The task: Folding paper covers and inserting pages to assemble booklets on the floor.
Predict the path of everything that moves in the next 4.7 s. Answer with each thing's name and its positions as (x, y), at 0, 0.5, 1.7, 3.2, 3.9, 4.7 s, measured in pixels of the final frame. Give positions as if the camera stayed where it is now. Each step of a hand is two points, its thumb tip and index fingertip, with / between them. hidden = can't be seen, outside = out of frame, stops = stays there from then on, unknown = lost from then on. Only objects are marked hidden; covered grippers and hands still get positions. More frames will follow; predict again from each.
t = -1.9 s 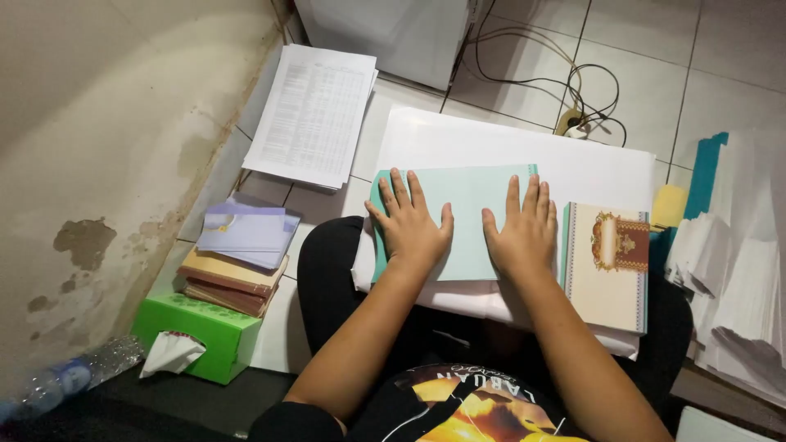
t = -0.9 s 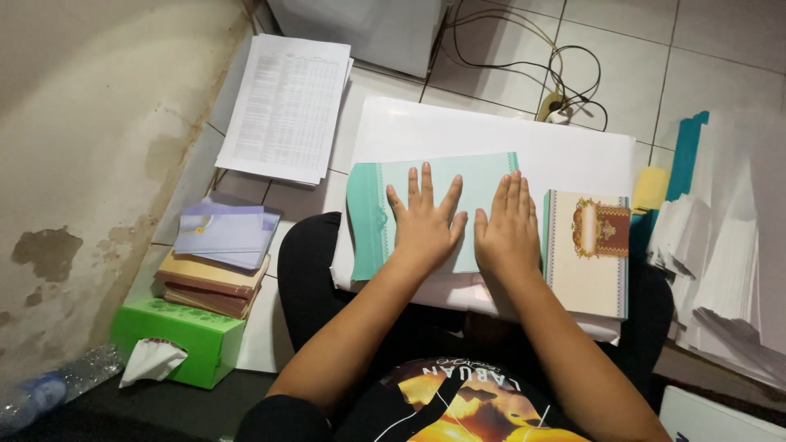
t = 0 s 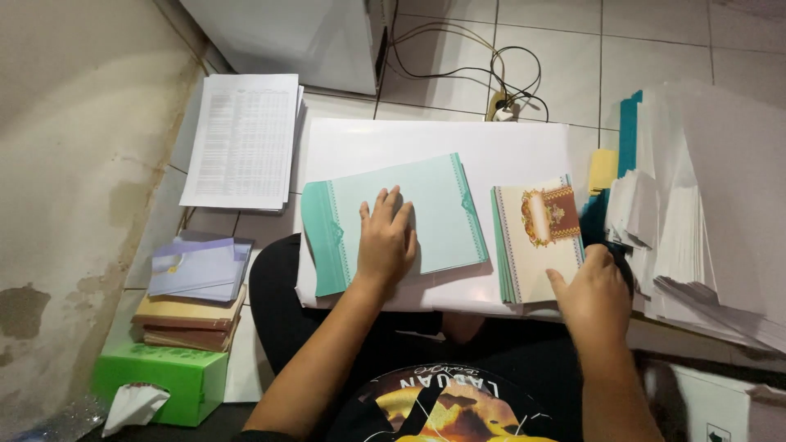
cream and teal ornate cover: (540, 242) (434, 228) (411, 220) (398, 224) stops
left hand: (410, 230)/(411, 204) (383, 219)/(382, 232) (354, 216)/(349, 222) (386, 216)/(362, 185) (366, 211)/(342, 186) (356, 208)/(318, 191)
right hand: (548, 275)/(590, 256) (370, 303)/(379, 278) (400, 226)/(399, 194) (387, 199)/(380, 168) (400, 220)/(404, 187) (425, 216)/(454, 180)

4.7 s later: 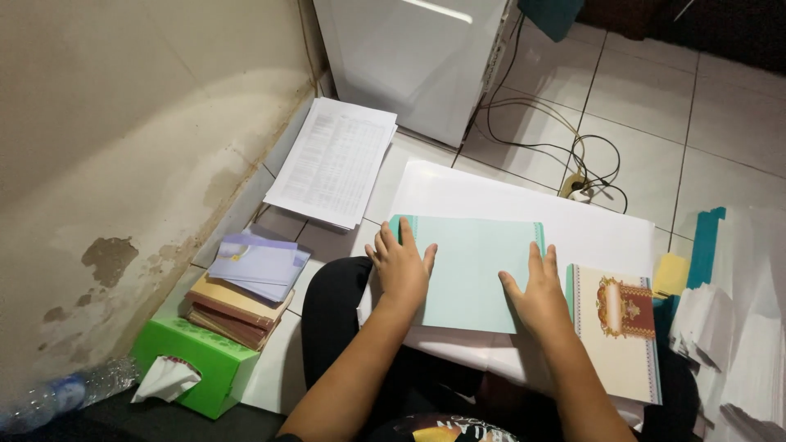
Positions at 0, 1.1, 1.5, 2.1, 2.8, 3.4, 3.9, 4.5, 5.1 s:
cream and teal ornate cover: (614, 331) (614, 331) (614, 331) (562, 300) (500, 284) (477, 280) (481, 273) stops
left hand: (434, 247)/(401, 222) (479, 266)/(478, 229) (438, 265)/(434, 270) (453, 267)/(458, 284) (443, 257)/(448, 253) (429, 273)/(416, 272) (436, 258)/(423, 253) (433, 259)/(419, 249) (433, 258)/(418, 247)
right hand: (502, 273)/(536, 246) (489, 345)/(498, 287) (600, 340)/(666, 328) (541, 326)/(542, 281) (541, 287)/(605, 249) (532, 290)/(548, 266) (538, 279)/(553, 255) (536, 277)/(551, 256) (468, 275)/(480, 243)

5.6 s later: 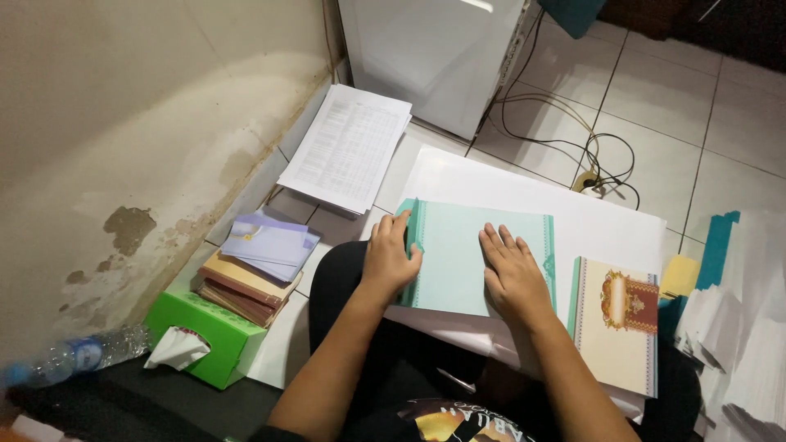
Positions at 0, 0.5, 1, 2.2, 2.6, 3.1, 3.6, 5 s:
left hand: (413, 248)/(408, 212) (453, 238)/(435, 211) (461, 232)/(435, 203) stops
right hand: (486, 268)/(479, 234) (487, 268)/(478, 234) (476, 267)/(476, 233) (468, 264)/(477, 231) (481, 235)/(499, 208) (475, 277)/(482, 244) (469, 245)/(475, 215) (498, 260)/(531, 236)

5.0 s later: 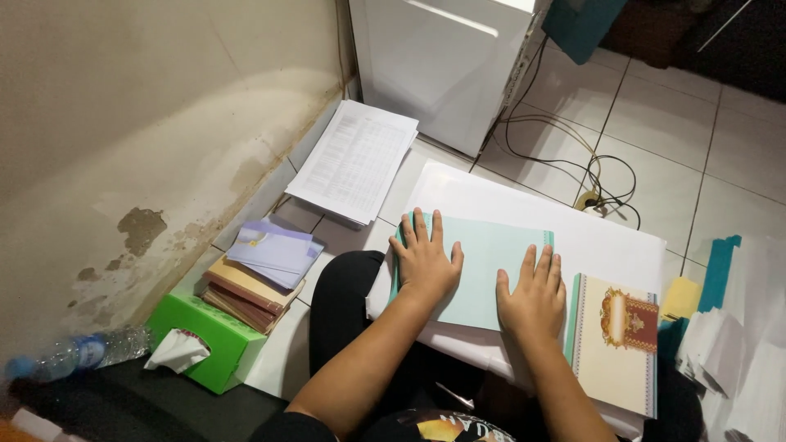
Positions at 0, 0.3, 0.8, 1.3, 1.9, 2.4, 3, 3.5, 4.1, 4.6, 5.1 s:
cream and teal ornate cover: (615, 344) (615, 344) (615, 344) (615, 344) (615, 344) (615, 344) (593, 307) (484, 281) (482, 277) (484, 279) (487, 272)
left hand: (458, 245)/(435, 215) (458, 245)/(435, 215) (459, 245)/(437, 215) (499, 265)/(501, 236) (471, 273)/(452, 237) (456, 268)/(447, 232) (496, 275)/(496, 270) (437, 257)/(424, 249) (431, 267)/(440, 240) (430, 263)/(437, 248) (435, 250)/(442, 233)
right hand: (500, 273)/(533, 250) (502, 272)/(532, 250) (502, 271)/(532, 249) (507, 272)/(533, 248) (506, 271)/(533, 249) (602, 349)/(666, 345) (568, 317)/(575, 288) (489, 294)/(507, 271) (522, 286)/(550, 263) (503, 288)/(520, 263) (487, 285)/(493, 258)

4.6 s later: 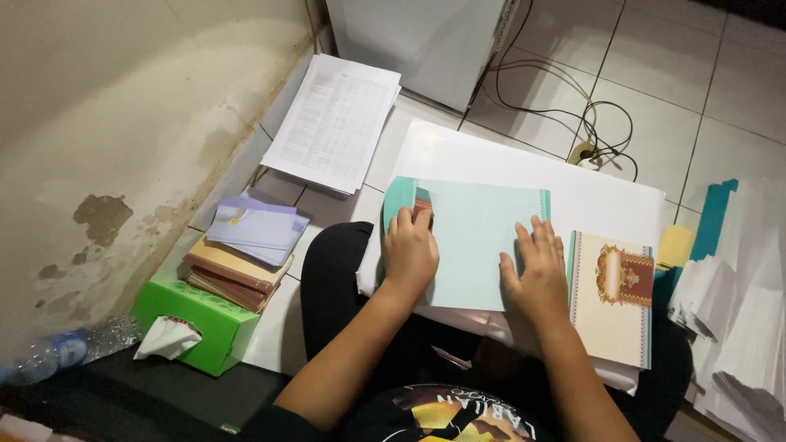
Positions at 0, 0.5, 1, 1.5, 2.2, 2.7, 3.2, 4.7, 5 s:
left hand: (423, 234)/(429, 217) (427, 219)/(434, 200) (428, 215)/(427, 195) (404, 220)/(400, 205) (448, 226)/(419, 194) outside/(395, 431) unknown
right hand: (501, 256)/(517, 228) (484, 253)/(489, 225) (461, 242)/(472, 209) (467, 239)/(474, 208) (459, 260)/(474, 222) (469, 265)/(480, 225) (473, 264)/(483, 224) (467, 263)/(478, 224) (473, 221)/(479, 189)

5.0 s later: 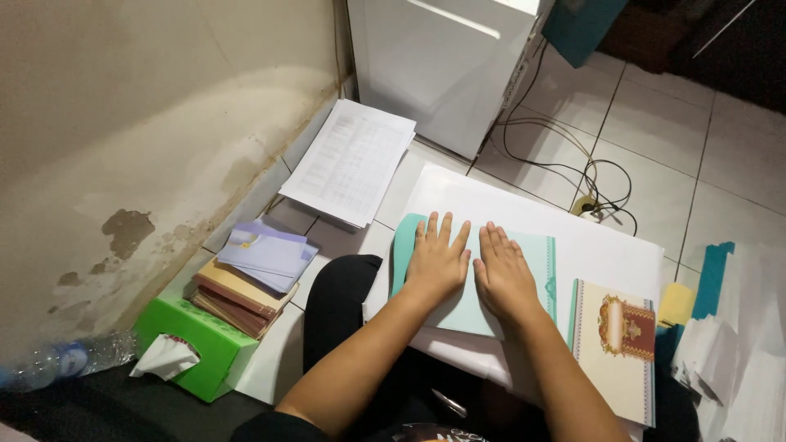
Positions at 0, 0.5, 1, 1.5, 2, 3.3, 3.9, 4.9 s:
stack of unfolded teal covers: (474, 280) (474, 280) (473, 277) (462, 277) (506, 265) (498, 269) (503, 259) (477, 278)
left hand: (469, 249)/(467, 223) (449, 235)/(432, 207) (414, 245)/(387, 224) (402, 242)/(399, 232) (406, 250)/(404, 235) (428, 262)/(438, 232) (423, 263)/(410, 229) (423, 273)/(396, 254)
right hand: (475, 261)/(482, 232) (478, 301)/(485, 265) (512, 294)/(542, 270) (511, 289)/(544, 265) (566, 279)/(581, 262) (520, 290)/(543, 243) (548, 295)/(554, 281) (494, 281)/(503, 253)

